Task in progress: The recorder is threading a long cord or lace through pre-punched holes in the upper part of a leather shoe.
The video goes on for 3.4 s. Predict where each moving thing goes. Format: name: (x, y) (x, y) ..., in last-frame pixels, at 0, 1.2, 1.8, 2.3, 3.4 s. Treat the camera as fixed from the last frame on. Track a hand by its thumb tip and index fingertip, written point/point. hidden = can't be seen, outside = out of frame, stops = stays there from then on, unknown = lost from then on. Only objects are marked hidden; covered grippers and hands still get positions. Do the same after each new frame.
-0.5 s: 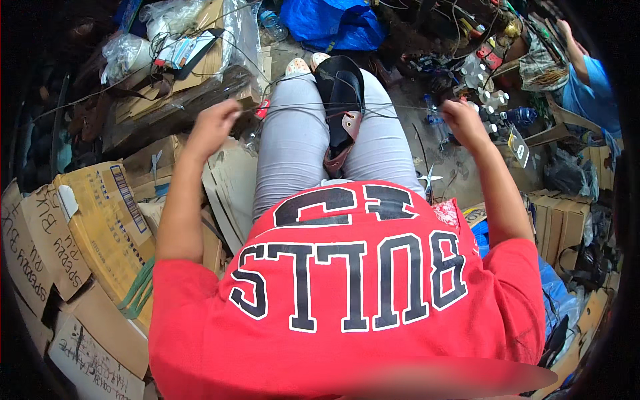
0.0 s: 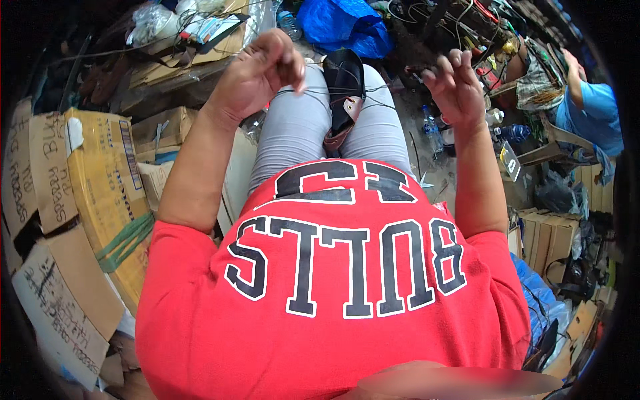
long black cord: (348, 92) (377, 102) (386, 98) (387, 92) (405, 115)
black and brown leather shoe: (344, 98) (353, 101) (368, 110) (368, 110) (373, 116)
left hand: (272, 41)/(281, 55) (339, 86)/(345, 75) (304, 44)/(297, 44) (148, 25)/(144, 25) (392, 103)/(392, 96)
right hand: (468, 54)/(457, 64) (410, 137)/(407, 121) (467, 156)/(468, 162) (506, 185)/(504, 189) (423, 112)/(417, 104)

